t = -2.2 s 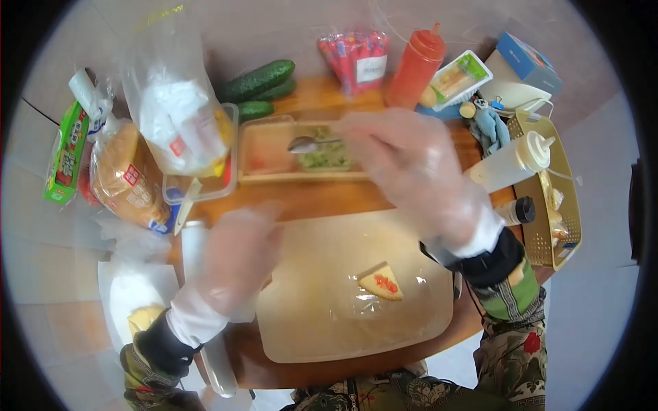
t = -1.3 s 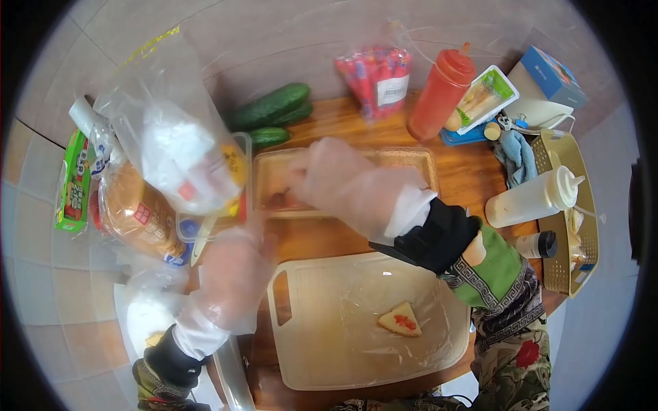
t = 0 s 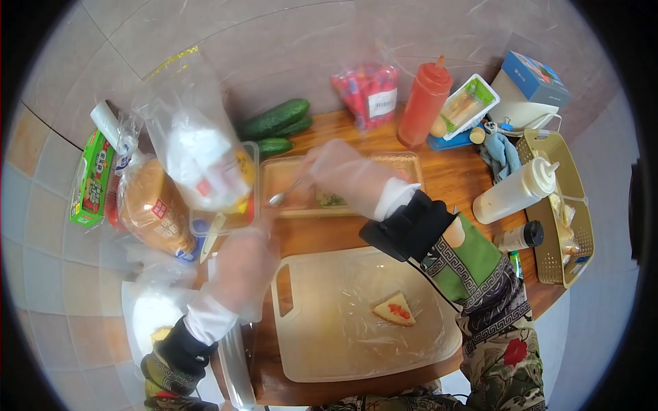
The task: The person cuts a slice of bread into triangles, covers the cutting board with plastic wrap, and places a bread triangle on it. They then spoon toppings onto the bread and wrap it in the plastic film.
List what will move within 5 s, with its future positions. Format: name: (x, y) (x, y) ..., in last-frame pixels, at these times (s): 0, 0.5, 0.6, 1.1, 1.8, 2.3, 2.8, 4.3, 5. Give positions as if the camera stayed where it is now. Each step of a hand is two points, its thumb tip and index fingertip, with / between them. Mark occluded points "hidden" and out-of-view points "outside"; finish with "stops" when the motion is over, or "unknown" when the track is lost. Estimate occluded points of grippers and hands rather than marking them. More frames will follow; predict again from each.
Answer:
small metal spoon: (294, 187) (298, 177) (297, 182) (292, 189) (299, 179) (322, 177) (298, 176) (298, 191) (293, 179)
left hand: (273, 241)/(272, 213) (277, 246)/(277, 225) (277, 248)/(276, 225) (274, 243)/(276, 213) (276, 247)/(279, 217) (280, 251)/(279, 229) (278, 248)/(276, 227) (275, 246)/(274, 224) (270, 242)/(273, 216)
right hand: (306, 181)/(301, 180) (309, 173)/(301, 172) (303, 175)/(300, 175) (304, 186)/(300, 185) (325, 183)/(315, 175) (333, 162)/(336, 168) (305, 169)/(309, 169) (300, 190)/(306, 184) (301, 178)/(303, 178)

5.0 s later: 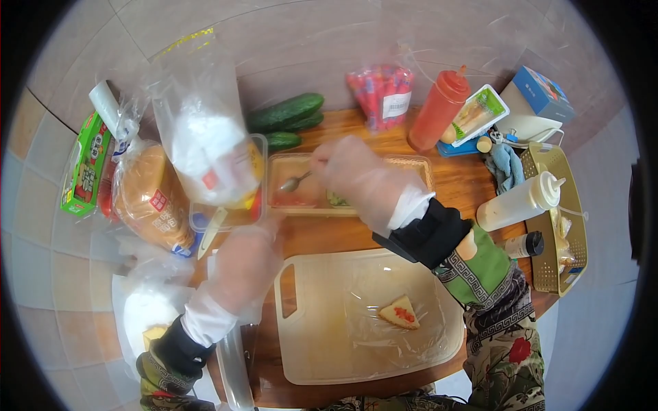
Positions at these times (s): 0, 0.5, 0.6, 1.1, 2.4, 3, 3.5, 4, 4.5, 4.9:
small metal spoon: (304, 176) (302, 187) (302, 187) (305, 181) (292, 191) (290, 185) (300, 189) (298, 186) (315, 171) (413, 271)
left hand: (276, 241)/(281, 214) (276, 239)/(282, 208) (276, 240)/(282, 208) (277, 239)/(281, 210) (279, 239)/(283, 213) (274, 240)/(276, 216) (276, 239)/(276, 213) (277, 238)/(277, 211) (278, 237)/(278, 217) (300, 277)/(307, 253)
right hand: (312, 176)/(314, 175) (318, 191)/(308, 188) (315, 187)/(311, 184) (320, 170)/(318, 180) (299, 185)/(302, 185) (300, 185)/(300, 182) (307, 186)/(313, 185) (311, 179)/(310, 179) (335, 163)/(329, 166) (442, 262)/(432, 266)

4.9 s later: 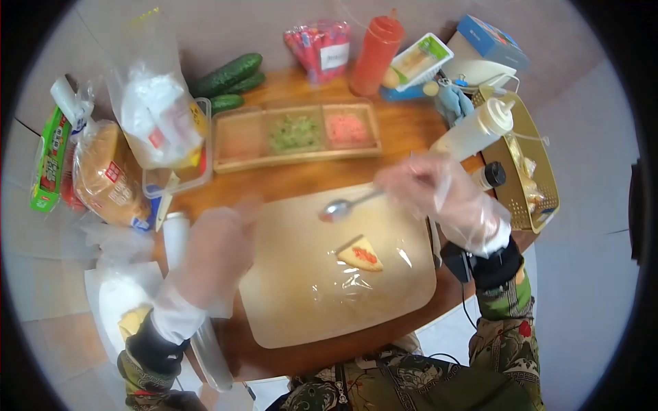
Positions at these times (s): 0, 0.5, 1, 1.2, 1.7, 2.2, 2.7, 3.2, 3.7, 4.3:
small metal spoon: (360, 199) (389, 252) (380, 258) (382, 259) (384, 258) (397, 257) (393, 253) (393, 243) (323, 110) (306, 113)
left hand: (249, 225)/(254, 200) (295, 266)/(297, 244) (301, 270)/(301, 249) (300, 270)/(302, 248) (300, 267)/(302, 245) (298, 262)/(299, 242) (296, 259)/(298, 238) (285, 248)/(285, 231) (272, 186)/(269, 161) (272, 181)/(269, 152)
right hand: (389, 185)/(380, 193) (413, 258)/(405, 251) (414, 277)/(403, 264) (416, 276)/(406, 267) (416, 274)/(406, 262) (427, 269)/(419, 261) (420, 265)/(413, 258) (425, 247)/(419, 237) (338, 110)/(332, 99) (315, 112)/(318, 115)

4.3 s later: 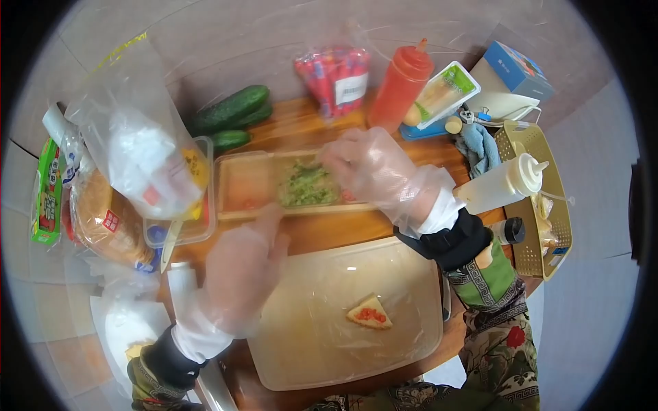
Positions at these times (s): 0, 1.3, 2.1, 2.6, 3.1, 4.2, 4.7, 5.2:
small metal spoon: (319, 165) (389, 268) (394, 302) (386, 284) (377, 290) (371, 292) (377, 287) (379, 287)
all-metal table knife: (445, 294) (445, 294) (445, 294) (445, 294) (443, 265) (443, 296) (436, 306) (435, 313)
left hand: (281, 241)/(276, 209) (287, 280)/(291, 251) (403, 308)/(401, 297) (392, 295)/(396, 272) (387, 280)/(380, 288) (380, 282)/(372, 293) (384, 281)/(378, 286) (386, 283)/(378, 286)
right hand: (329, 165)/(332, 167) (422, 256)/(411, 260) (420, 293)/(414, 288) (455, 282)/(457, 271) (445, 279)/(451, 274) (464, 319)/(465, 313) (465, 315)/(465, 316) (463, 319)/(469, 322)

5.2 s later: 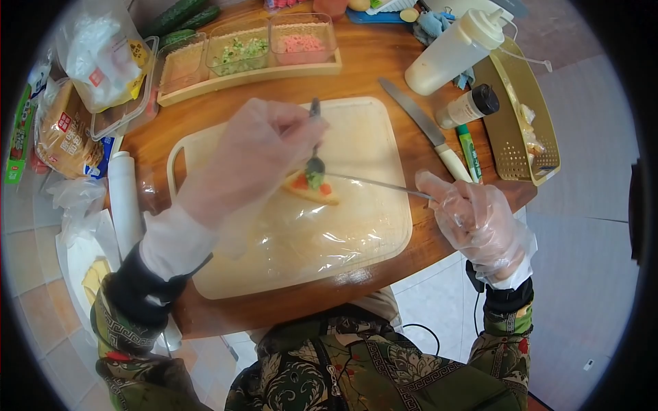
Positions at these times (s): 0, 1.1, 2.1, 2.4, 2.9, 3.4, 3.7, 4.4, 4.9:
small metal spoon: (315, 140) (312, 131) (315, 129) (313, 127) (314, 127) (305, 121) (302, 120) (303, 128) (303, 128)
left hand: (320, 129)/(315, 143) (320, 116)/(309, 137) (320, 114)/(308, 138) (321, 113)/(309, 133) (321, 112)/(313, 134) (310, 108)/(304, 127) (310, 102)/(300, 127) (309, 116)/(304, 132) (309, 113)/(303, 132)
right hand: (436, 202)/(443, 202) (437, 205)/(442, 208) (430, 204)/(419, 187) (434, 208)/(437, 207) (433, 207)/(433, 204) (431, 213)/(425, 204) (432, 210)/(433, 208) stops

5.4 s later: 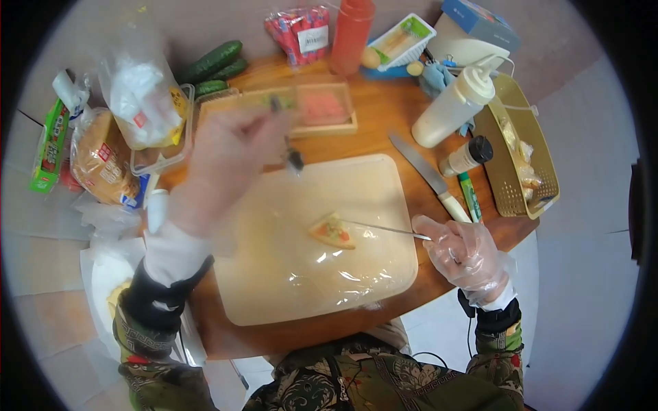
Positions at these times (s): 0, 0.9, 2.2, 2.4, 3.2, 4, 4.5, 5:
small metal spoon: (285, 137) (263, 109) (321, 198) (322, 198) (306, 198) (303, 195) (303, 195) (300, 190)
all-metal table knife: (405, 232) (376, 191) (411, 231) (409, 237) (397, 235) stops
left hand: (289, 118)/(287, 140) (263, 84)/(252, 97) (320, 179)/(310, 198) (323, 179)/(311, 196) (307, 180)/(294, 197) (301, 174)/(293, 194) (302, 173)/(294, 193) (298, 167)/(288, 187)
right hand: (431, 245)/(438, 246) (408, 202)/(414, 201) (447, 242)/(447, 240) (444, 249)/(445, 247) (426, 245)/(433, 242) (428, 243)/(435, 247) (426, 243)/(427, 240) (426, 245)/(427, 243)

